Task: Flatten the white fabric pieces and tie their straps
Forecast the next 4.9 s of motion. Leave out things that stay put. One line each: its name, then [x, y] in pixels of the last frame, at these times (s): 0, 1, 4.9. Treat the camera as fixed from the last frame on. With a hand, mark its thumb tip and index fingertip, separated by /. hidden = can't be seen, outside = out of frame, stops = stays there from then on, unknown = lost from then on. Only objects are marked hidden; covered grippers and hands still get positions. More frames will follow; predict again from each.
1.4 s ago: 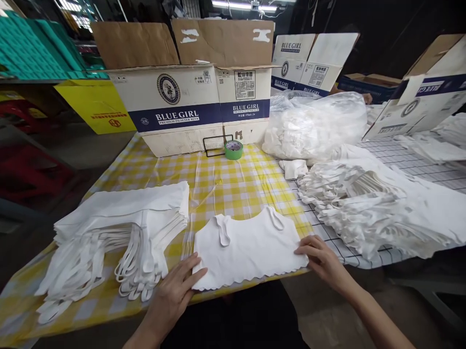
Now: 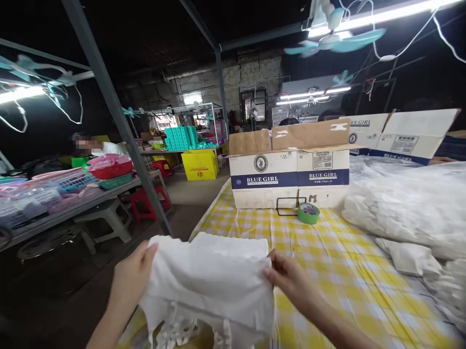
white scalloped camisole piece: [209, 279] [231, 254] hidden
left hand: [157, 247]/[156, 247] [220, 242]/[217, 232] outside
right hand: [265, 268]/[271, 273] [253, 259]/[249, 245] unknown

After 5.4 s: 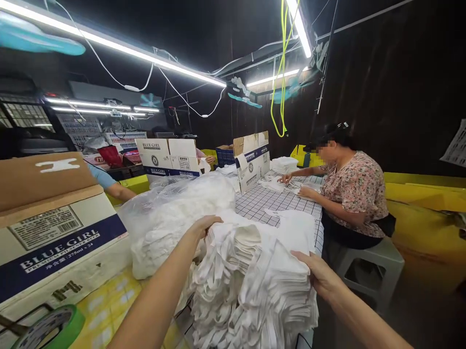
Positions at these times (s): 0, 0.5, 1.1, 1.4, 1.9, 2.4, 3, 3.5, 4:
stack of white strapped fabric pieces: [255, 271] [256, 276] [263, 268] [261, 269] [253, 282] [260, 286] [259, 291] [259, 281] [266, 286]
right hand: [292, 253]/[290, 249] [296, 261]/[295, 258] [302, 249]/[312, 233] [266, 240]/[259, 236] [259, 265]/[254, 248] [267, 250]/[260, 241] [257, 267]/[253, 250] [331, 295]/[332, 279] [326, 307]/[312, 289]

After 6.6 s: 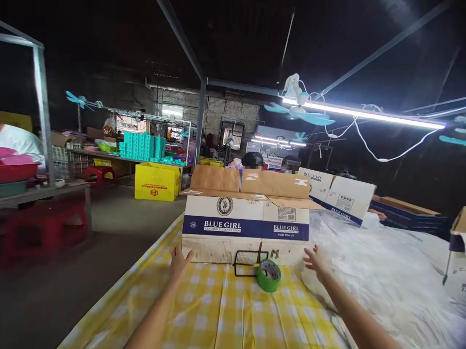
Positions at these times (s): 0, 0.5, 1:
left hand: [190, 252]/[183, 247] [189, 245]/[184, 247] [198, 271]/[197, 269]
right hand: [305, 245]/[314, 241] [299, 226]/[300, 225] [285, 235]/[288, 232]

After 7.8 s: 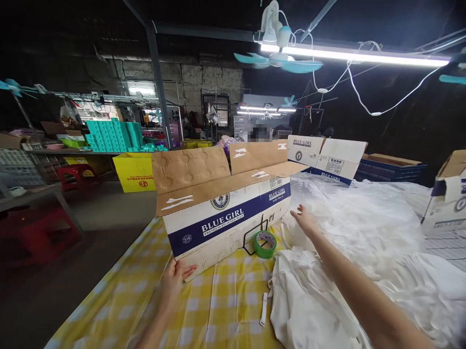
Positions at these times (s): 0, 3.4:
Blue Girl cardboard box: [229, 208] [243, 200]
crumpled bunch of white fabric pieces: [309, 301] [264, 341]
left hand: [185, 257]/[186, 256] [171, 335]/[182, 308]
right hand: [291, 210]/[298, 203] outside

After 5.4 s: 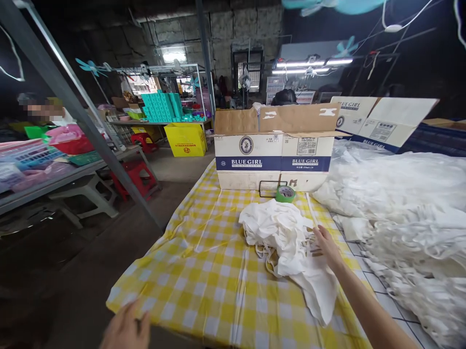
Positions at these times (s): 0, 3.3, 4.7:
crumpled bunch of white fabric pieces: [285, 244] [279, 235] [279, 237]
left hand: [157, 298]/[158, 286] [186, 182]/[181, 175] [206, 208]/[202, 200]
right hand: [316, 230]/[318, 227] [298, 225]/[301, 233] [298, 227]/[301, 234]

